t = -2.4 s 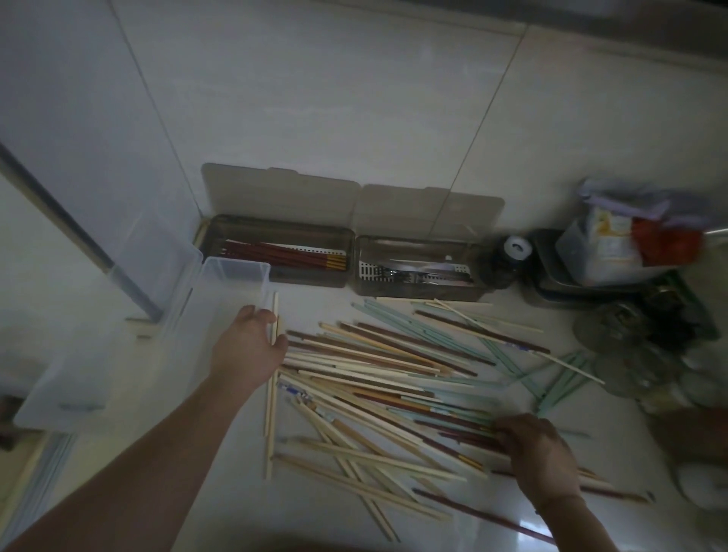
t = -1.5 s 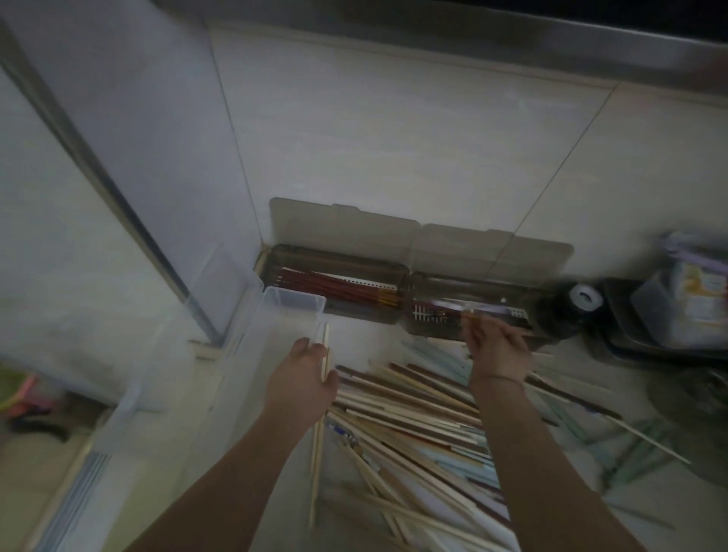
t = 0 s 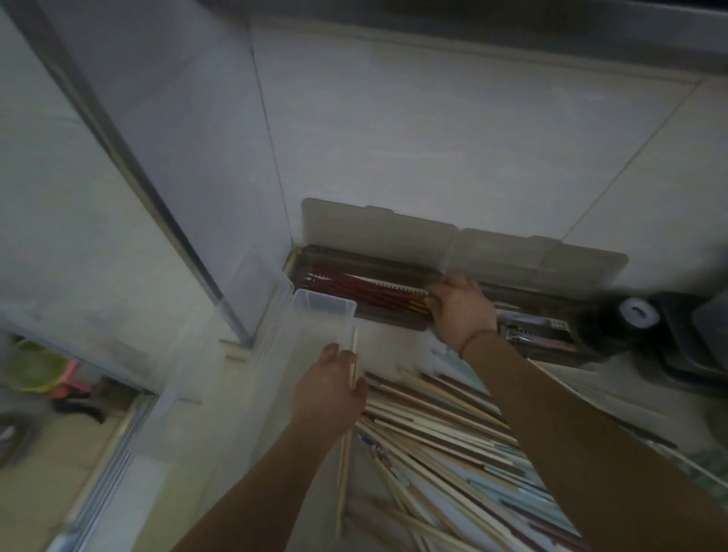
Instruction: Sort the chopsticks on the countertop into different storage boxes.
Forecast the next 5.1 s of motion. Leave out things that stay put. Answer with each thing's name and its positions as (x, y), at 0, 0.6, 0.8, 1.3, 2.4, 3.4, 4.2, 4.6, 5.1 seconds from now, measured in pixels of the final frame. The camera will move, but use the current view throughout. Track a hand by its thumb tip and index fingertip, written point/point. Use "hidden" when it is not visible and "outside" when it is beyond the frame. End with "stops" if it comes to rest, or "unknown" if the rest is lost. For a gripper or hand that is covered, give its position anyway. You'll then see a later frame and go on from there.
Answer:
red chopstick with gold end: (387, 289) (375, 286) (371, 293) hidden hidden hidden hidden hidden hidden
red chopstick with gold end: hidden hidden hidden hidden (521, 481) (469, 313) (388, 294) (388, 294) (397, 294)
left hand: (365, 376)/(355, 359) (367, 375)/(356, 358) (366, 376)/(356, 359) (366, 379)/(355, 363) (365, 378)/(353, 360) (364, 376)/(353, 359) (370, 381)/(358, 359) (428, 343)/(416, 289) (462, 326)/(445, 293)
right hand: (431, 296)/(427, 287) (429, 285)/(425, 285) (415, 289)/(413, 289) (613, 492)/(608, 485) (604, 527)/(590, 514) (521, 327)/(528, 327) (619, 463)/(618, 457) outside outside

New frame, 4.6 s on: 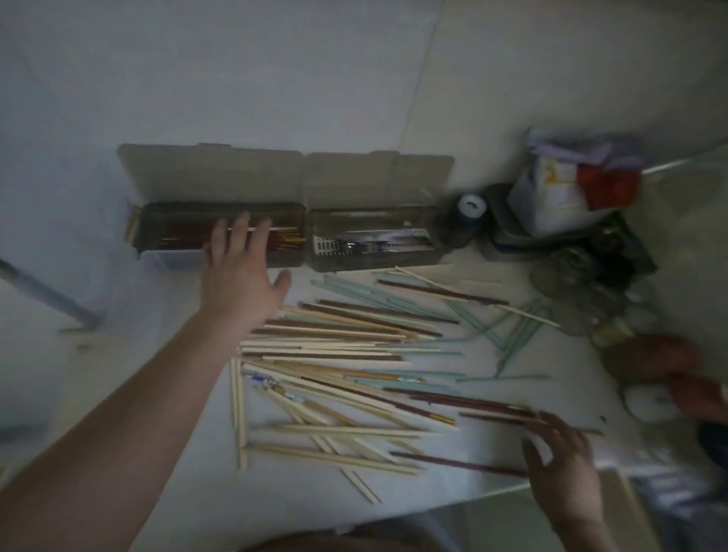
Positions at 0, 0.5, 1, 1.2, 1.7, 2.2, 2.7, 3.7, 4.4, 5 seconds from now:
red chopstick with gold end: (253, 236) (261, 235) (240, 229) (236, 227) hidden hidden hidden hidden hidden hidden
red chopstick with gold end: (457, 399) (457, 399) (454, 396) (452, 393) (360, 286) (227, 225) (237, 227) hidden hidden hidden
red chopstick with gold end: (529, 423) (529, 423) (529, 423) (529, 423) (529, 423) (529, 423) (529, 423) (529, 417) (490, 364) (354, 244)
left hand: (288, 269)/(263, 220) (325, 248)/(306, 223) (294, 244)/(288, 243) (286, 236)/(284, 236) (361, 288)/(371, 272) (213, 226)/(221, 223) (255, 231)/(257, 224) (443, 400)/(446, 389) (442, 363)/(448, 358) (237, 248)/(232, 223)
right hand: (529, 444)/(529, 429) (512, 428)/(510, 405) (509, 422)/(505, 402) (513, 417)/(507, 400) (421, 301)/(416, 296) (432, 337)/(438, 315) (512, 386)/(512, 368) (514, 418)/(503, 410) (468, 363)/(464, 359) (383, 250)/(377, 256)

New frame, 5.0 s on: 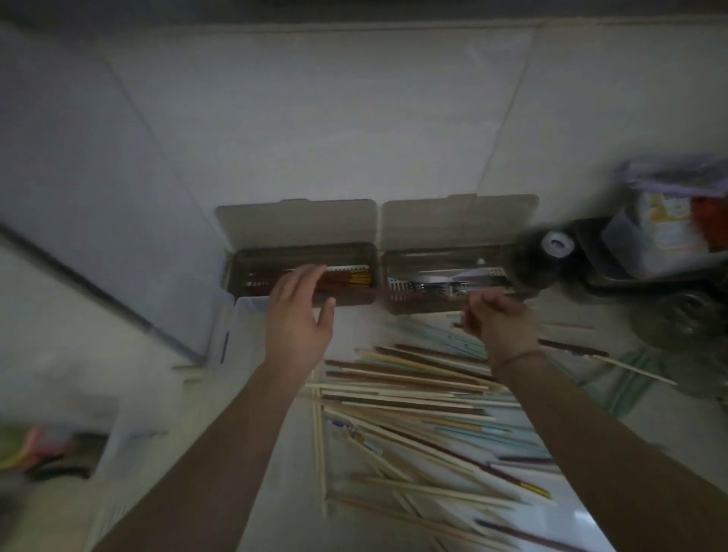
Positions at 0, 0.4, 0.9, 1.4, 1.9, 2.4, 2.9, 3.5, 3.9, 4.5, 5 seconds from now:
red chopstick with gold end: (444, 298) (328, 277) (329, 279) hidden hidden hidden hidden hidden hidden hidden hidden
red chopstick with gold end: (540, 460) (540, 460) (540, 460) (580, 466) (577, 457) (428, 321) (315, 273) hidden hidden hidden hidden
red chopstick with gold end: (540, 539) (540, 539) (540, 539) (540, 539) (540, 539) (540, 539) (540, 539) (540, 539) (562, 536) (480, 378) (317, 275)
left hand: (327, 298)/(323, 273) (313, 345)/(311, 323) (408, 370)/(417, 354) (399, 300)/(377, 266) (426, 317)/(414, 284) (434, 325)/(436, 317) (307, 272)/(310, 268) (409, 314)/(419, 300) (508, 455)/(516, 445) (462, 374)/(463, 363) (312, 364)/(292, 327)
right hand: (469, 299)/(464, 307) (384, 272)/(382, 269) (540, 338)/(541, 341) (625, 492)/(621, 475) (621, 457)/(611, 448) (490, 340)/(494, 320) (502, 369)/(507, 344) (573, 492)/(571, 486) (601, 539)/(599, 533) (552, 396)/(539, 386) (371, 275)/(371, 276)

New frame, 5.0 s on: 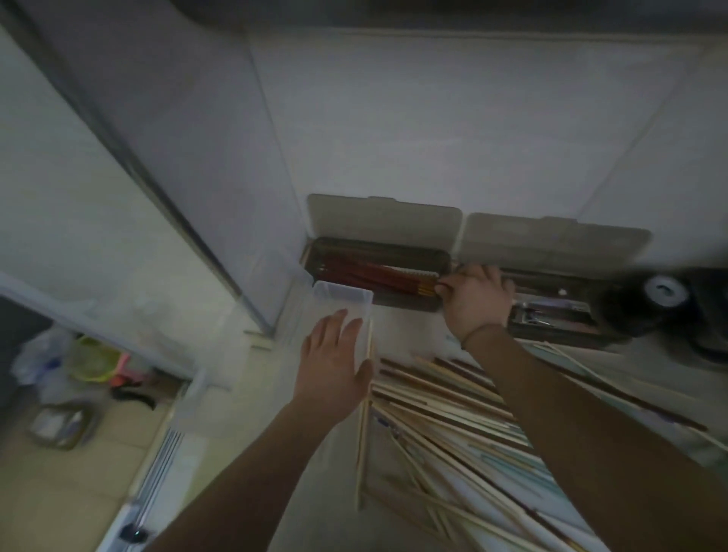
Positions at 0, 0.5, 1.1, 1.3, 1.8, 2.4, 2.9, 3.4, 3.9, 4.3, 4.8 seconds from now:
red chopstick with gold end: (518, 504) (518, 504) (512, 500) (514, 500) (526, 483) (399, 270) (387, 271) hidden hidden hidden hidden
mint green chopstick: (697, 537) (697, 537) (697, 537) (697, 537) (697, 537) (697, 537) (697, 537) (678, 526) (556, 339) (391, 283) hidden
left hand: (369, 360)/(356, 320) (384, 363)/(382, 323) (466, 472)/(469, 472) (473, 466)/(472, 465) (486, 461)/(488, 451) (368, 268)/(371, 268) (365, 271)/(367, 263) (391, 295)/(388, 287) (383, 320)/(372, 279) (376, 332)/(347, 279) (379, 331)/(354, 282)
right hand: (441, 285)/(441, 286) (482, 280)/(475, 273) (582, 542)/(572, 540) outside/(580, 550) (591, 526)/(582, 520) (632, 497)/(640, 474) (691, 542)/(686, 523) (678, 535)/(677, 534) (585, 370)/(570, 341) (409, 286)/(388, 271) (476, 295)/(458, 283)

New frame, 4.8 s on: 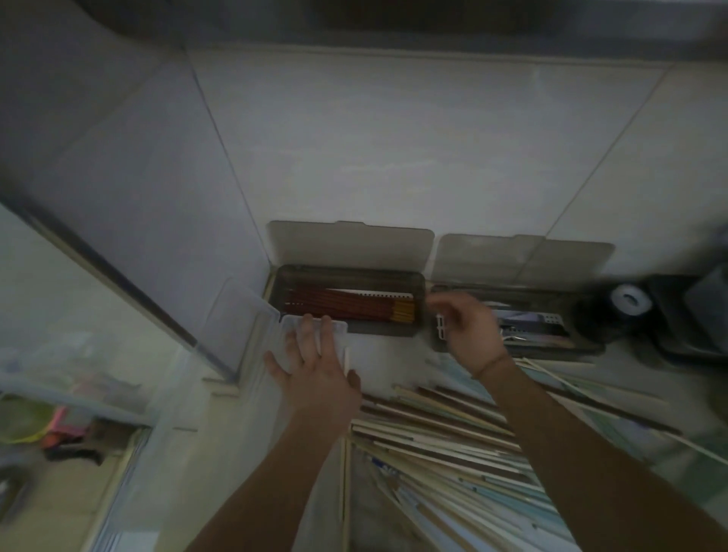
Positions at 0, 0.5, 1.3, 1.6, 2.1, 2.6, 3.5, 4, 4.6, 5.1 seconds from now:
mint green chopstick: hidden (562, 477) (448, 332) (365, 307) (354, 306) (354, 306) (354, 306) hidden hidden hidden
mint green chopstick: hidden hidden hidden hidden hidden (536, 506) (379, 305) hidden hidden hidden
mint green chopstick: hidden hidden hidden hidden hidden hidden hidden hidden (550, 469) (555, 420)
right hand: (451, 316)/(433, 305) (595, 509)/(586, 492) (493, 348)/(486, 343) (409, 305)/(391, 297) (511, 386)/(500, 378) outside/(584, 538) (418, 316)/(413, 317) (482, 346)/(475, 340) (597, 503)/(588, 481) (597, 455)/(587, 449)

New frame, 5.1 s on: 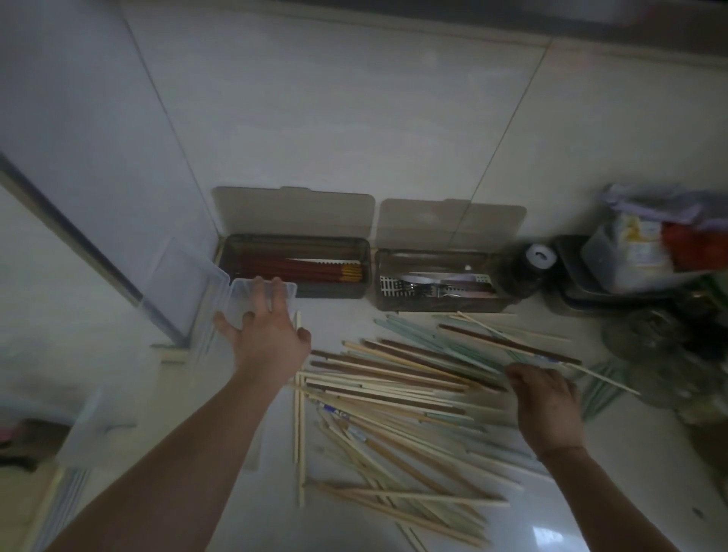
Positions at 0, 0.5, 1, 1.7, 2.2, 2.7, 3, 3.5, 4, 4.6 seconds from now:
mint green chopstick: (483, 359) (327, 267) hidden hidden hidden hidden hidden hidden hidden hidden
mint green chopstick: hidden hidden hidden (503, 446) (485, 406) (360, 263) (322, 266) (328, 275) stops
mint green chopstick: hidden hidden hidden hidden hidden hidden hidden hidden (486, 409) (468, 359)
right hand: (515, 381)/(509, 381) (368, 267)/(360, 259) (381, 274)/(370, 267) (543, 465)/(538, 462) (524, 412)/(517, 408) (406, 274)/(402, 273) (362, 264)/(365, 266) (496, 347)/(494, 344) (519, 420)/(512, 415) (501, 373)/(497, 374)

